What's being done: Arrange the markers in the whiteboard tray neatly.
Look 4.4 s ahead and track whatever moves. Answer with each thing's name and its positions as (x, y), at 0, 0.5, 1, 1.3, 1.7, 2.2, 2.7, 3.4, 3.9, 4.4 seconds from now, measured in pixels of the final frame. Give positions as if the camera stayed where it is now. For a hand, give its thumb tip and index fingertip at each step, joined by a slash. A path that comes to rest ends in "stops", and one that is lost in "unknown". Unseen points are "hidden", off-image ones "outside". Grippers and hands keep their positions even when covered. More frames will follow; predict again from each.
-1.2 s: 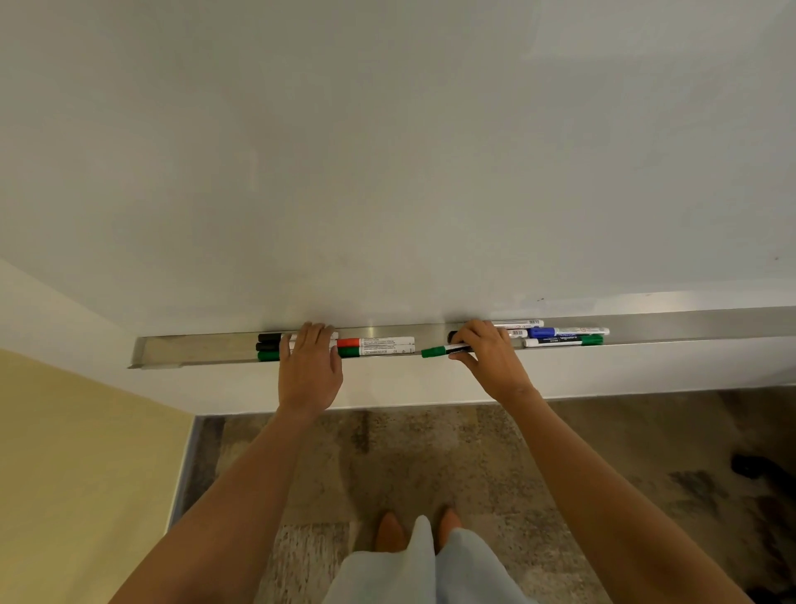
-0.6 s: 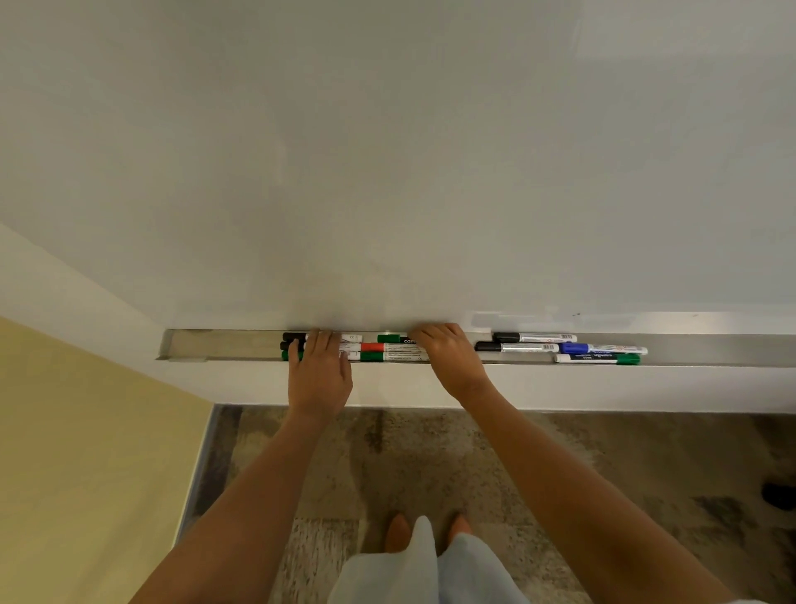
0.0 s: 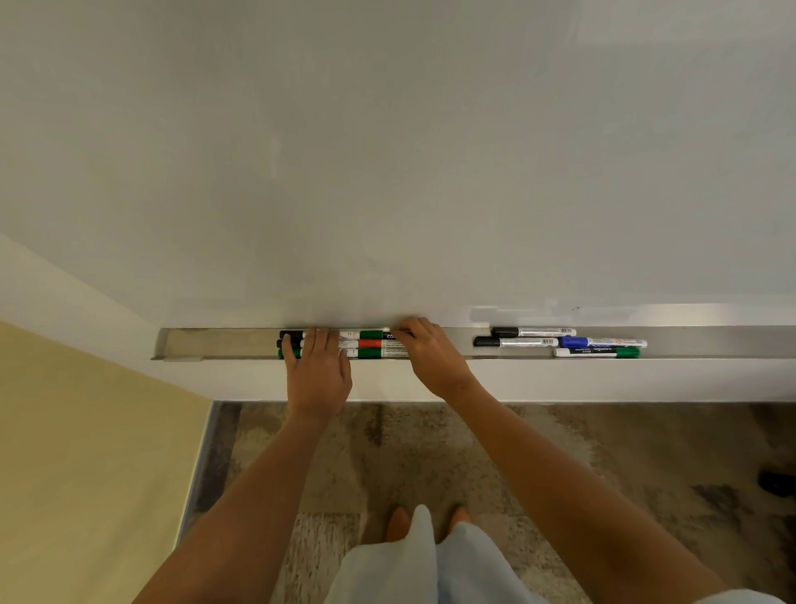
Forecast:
black-capped white marker: (515, 341) (516, 342) (509, 352) (495, 352) (481, 353) stops
black-capped white marker: (534, 331) (534, 331) (534, 331) (534, 331) (534, 331) (535, 335) (512, 341) (488, 343) (479, 344) (480, 346)
left hand: (340, 354)/(331, 334) (345, 352)/(341, 334) (363, 353)/(364, 342) (364, 356)/(365, 346) (360, 361)/(363, 348) (365, 361)/(369, 349) (373, 363)/(377, 348) (376, 362)/(380, 346) (379, 361)/(381, 346) (395, 361)/(398, 346)
right hand: (409, 349)/(399, 331) (481, 343)/(478, 338) (508, 356)/(506, 347) (493, 358)/(490, 350) (478, 357)/(475, 349) (526, 347)/(520, 334) (527, 355)/(516, 337) (487, 355)/(477, 338) (482, 352)/(473, 336) (595, 353)/(591, 345)

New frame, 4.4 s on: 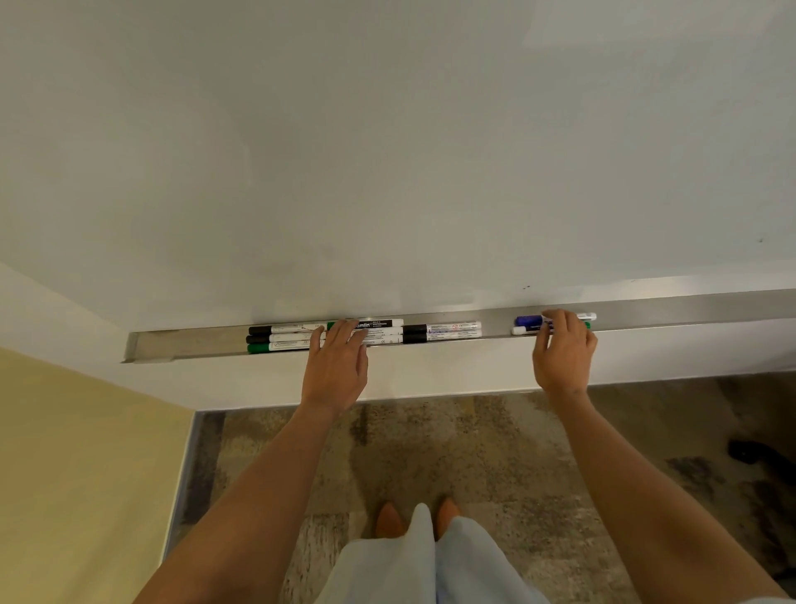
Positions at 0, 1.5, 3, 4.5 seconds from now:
blue-capped white marker: (555, 319) (463, 318) (443, 320) (443, 320)
green-capped marker with dark blue label: (552, 329) (552, 329) (551, 329) (520, 331)
left hand: (360, 347)/(363, 333) (350, 352)/(354, 341) (387, 342)/(390, 330) (388, 344)/(390, 330)
right hand: (548, 328)/(545, 321) (464, 329)/(452, 316) (533, 337)/(527, 329) (544, 323)/(570, 323)

